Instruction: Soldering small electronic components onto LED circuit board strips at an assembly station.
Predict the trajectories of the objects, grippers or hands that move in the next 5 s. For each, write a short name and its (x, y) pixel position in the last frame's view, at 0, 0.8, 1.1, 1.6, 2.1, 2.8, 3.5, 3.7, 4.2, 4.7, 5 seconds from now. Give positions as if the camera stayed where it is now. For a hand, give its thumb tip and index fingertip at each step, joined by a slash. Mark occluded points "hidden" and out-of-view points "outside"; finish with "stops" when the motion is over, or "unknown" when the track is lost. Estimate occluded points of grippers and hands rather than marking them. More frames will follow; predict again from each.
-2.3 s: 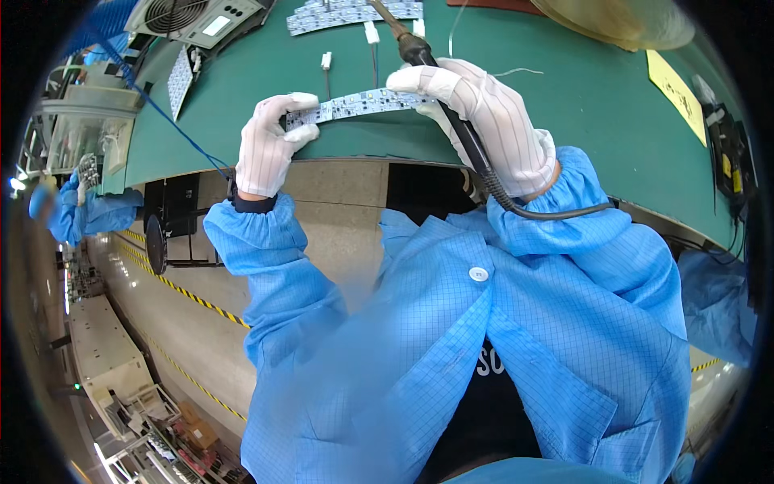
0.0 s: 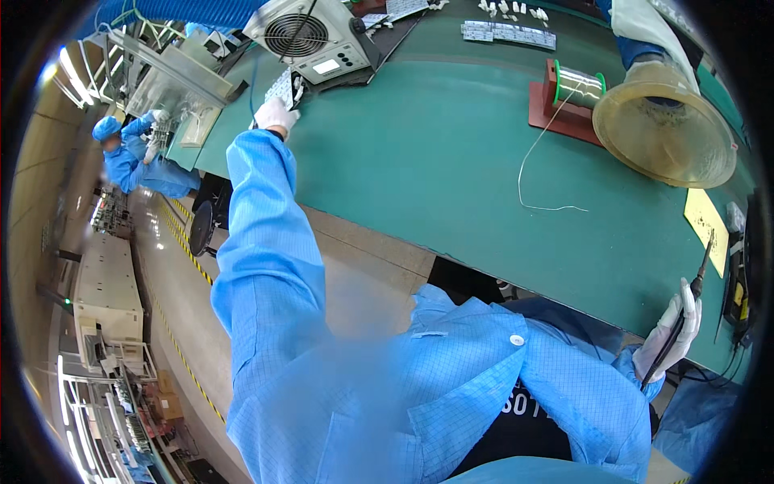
black soldering iron: (686, 312) (688, 307) hidden (748, 293) stops
panel of LED circuit strips: (281, 94) (269, 126) (344, 151) (335, 161) (328, 153) (379, 155) (374, 161) (373, 149) (342, 158) stops
left hand: (302, 114)/(286, 107) (249, 154)/(250, 140) (317, 195)/(309, 165) (314, 174)/(324, 160) (311, 181)/(310, 157) (382, 70)/(380, 73) (369, 107)/(376, 89) (382, 88)/(392, 87) (351, 76)/(345, 79) (301, 80)/(295, 74) (286, 54)/(281, 56)
right hand: (677, 297)/(684, 284) (685, 304)/(699, 291) unknown

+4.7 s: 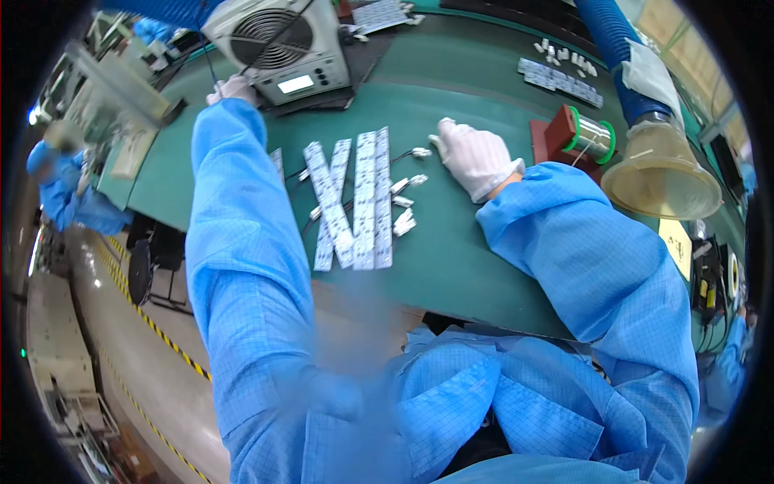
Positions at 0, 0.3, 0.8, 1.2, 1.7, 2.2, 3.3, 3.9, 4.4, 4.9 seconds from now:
panel of LED circuit strips: (351, 201) (351, 201) (351, 201) (351, 201) (342, 169) (272, 165) hidden (268, 141) stops
panel of LED circuit strips: hidden hidden (184, 102) (450, 173) (477, 192) (361, 184) (372, 180) (392, 177) (379, 176) (371, 178)
LED strip with white connectors: hidden hidden hidden hidden hidden hidden hidden hidden (439, 183) (581, 289)
left hand: (280, 83)/(273, 76) (270, 50)/(262, 52) (158, 114)/(147, 113) (449, 285)/(445, 272) (360, 211)/(364, 173) (302, 136)/(310, 113) (370, 98)/(348, 77) (395, 119)/(414, 90) (417, 112)/(394, 78) (596, 290)/(586, 277)
right hand: (462, 135)/(474, 133) (468, 135)/(479, 131) (458, 128)/(468, 123) (506, 75)/(483, 112) (509, 118)/(504, 108) (414, 139)/(419, 128) (378, 119)/(411, 115) (426, 105)/(422, 88) (472, 119)/(468, 107) (699, 252)/(677, 192)

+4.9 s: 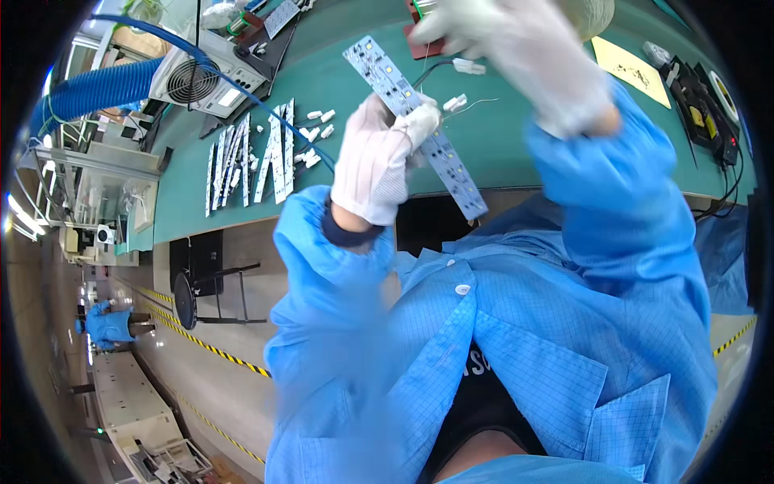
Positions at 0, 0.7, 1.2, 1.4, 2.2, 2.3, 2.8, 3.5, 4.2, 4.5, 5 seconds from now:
LED strip with white connectors: (420, 121) (466, 137) (460, 133) (463, 140) (488, 131) (495, 129) (511, 143) (508, 142) (505, 143) (502, 139) (341, 25)
left hand: (426, 111)/(431, 111) (449, 105)/(451, 97) (446, 104)/(451, 97) (460, 109)/(461, 105) (480, 163)/(450, 95) (440, 152)/(406, 88) (468, 167)/(414, 110) (432, 158)/(408, 115) (413, 149)/(397, 107) (413, 146)/(395, 110) (275, 59)/(270, 44)
right hand: outside (647, 133)/(604, 104) (539, 192)/(550, 111) (543, 168)/(554, 121) (573, 151)/(574, 121) (580, 149)/(579, 122) (589, 152)/(580, 121) (586, 167)/(590, 121) (582, 182)/(588, 123) (576, 170)/(580, 122) (584, 152)/(576, 127)

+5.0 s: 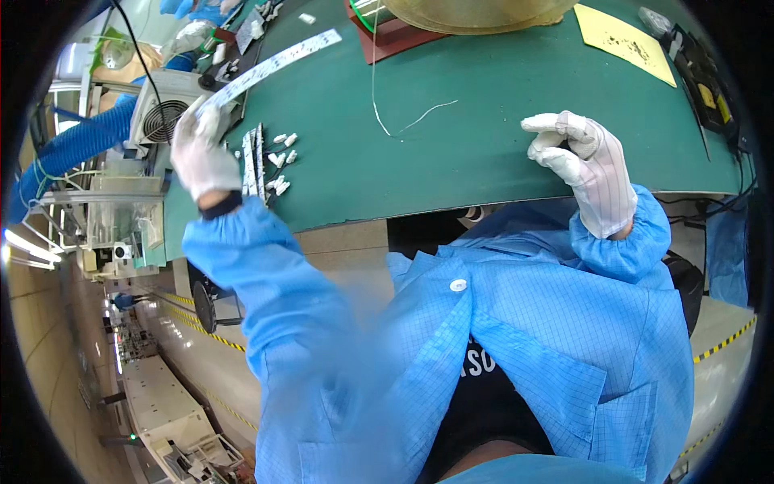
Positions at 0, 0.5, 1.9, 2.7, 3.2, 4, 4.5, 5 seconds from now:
LED strip with white connectors: (266, 65) (310, 61) stops
LED strip with white connectors: hidden hidden (409, 157) (411, 169) (411, 159) (422, 148) (426, 165) (401, 171)
left hand: (219, 111)/(213, 97) (260, 164)/(250, 172) (380, 133)/(405, 121) (432, 159)/(412, 111) (383, 153)/(374, 107) (398, 157)/(420, 153) (481, 188)/(462, 142) (472, 204)/(461, 173)
right hand: (540, 158)/(529, 128) (540, 152)/(530, 133) (504, 181)/(493, 122) (477, 160)/(505, 139) (490, 183)/(492, 134) (500, 174)/(499, 145) (491, 173)/(490, 147) unknown

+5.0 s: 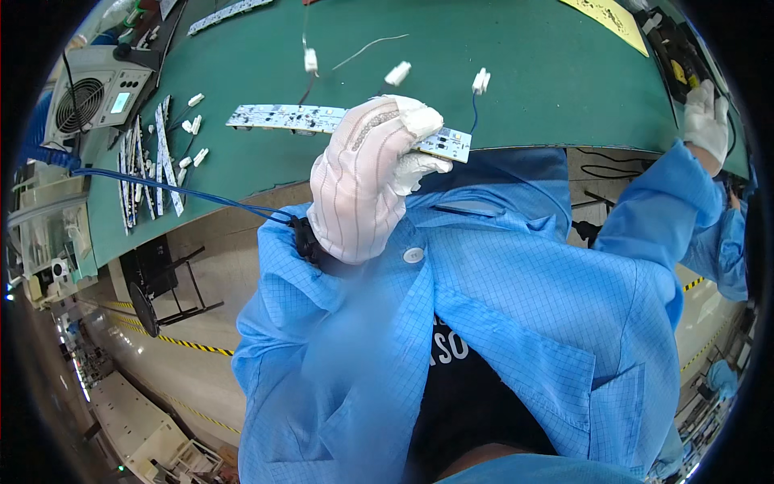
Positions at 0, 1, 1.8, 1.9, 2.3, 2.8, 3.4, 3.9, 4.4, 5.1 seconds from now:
black soldering iron: (694, 75) (615, 179) (606, 177) (606, 180) (619, 170) (624, 173) (562, 92) (627, 62) (612, 42) (557, 32)
LED strip with white connectors: (345, 121) (336, 134) (337, 135) (336, 138) (322, 143) (323, 142) (323, 141) (412, 102) (415, 96) (418, 99)
left hand: (438, 158)/(425, 120) (434, 167)/(423, 128) (438, 169)/(427, 132) (438, 170)/(427, 136) (432, 167)/(419, 131) unknown
right hand: (697, 91)/(700, 79) (683, 209)/(635, 148) (681, 213)/(621, 161) (685, 205)/(626, 154) (700, 197)/(631, 139) (699, 178)/(629, 136) (589, 220)/(569, 102) (545, 124)/(585, 72) (570, 105)/(609, 58) (551, 90)/(576, 44)

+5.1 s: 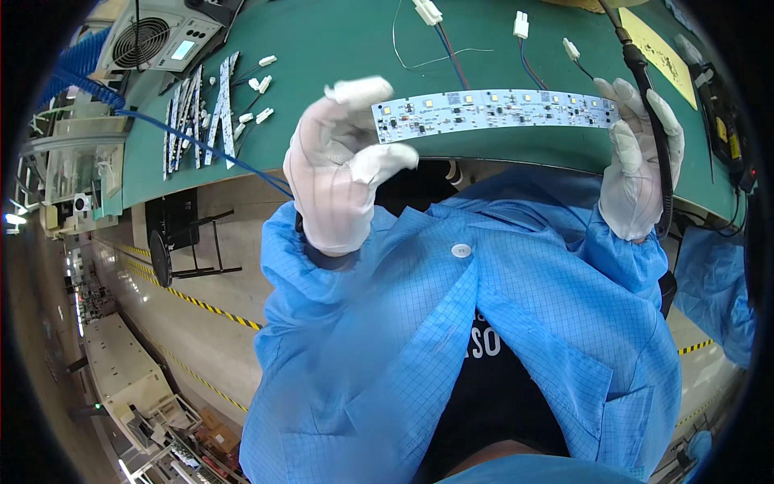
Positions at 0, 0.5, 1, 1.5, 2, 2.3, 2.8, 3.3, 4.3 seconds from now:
black soldering iron: (641, 85) (650, 77) (639, 79) (632, 76) (621, 86) (636, 85) (640, 84) stops
LED strip with white connectors: (498, 109) outside outside outside stops
LED strip with white connectors: hidden hidden hidden hidden (191, 84) (264, 38) (519, 101) (516, 108) (509, 103)
left hand: (401, 142)/(375, 91) (213, 18)/(224, 5) (298, 6)/outside (221, 1)/outside (203, 87)/(196, 83) (226, 33)/(242, 17) (505, 88)/(501, 72) (537, 148)/(516, 73) (430, 141)/(375, 74)
right hand: (618, 129)/(646, 93) (639, 114)/(651, 87) (628, 110)/(636, 84) (627, 110)/(631, 86) (630, 110)/(623, 81) (630, 119)/(631, 87) (592, 141)/(634, 102) (595, 138)/(635, 108) (608, 135)/(644, 102)

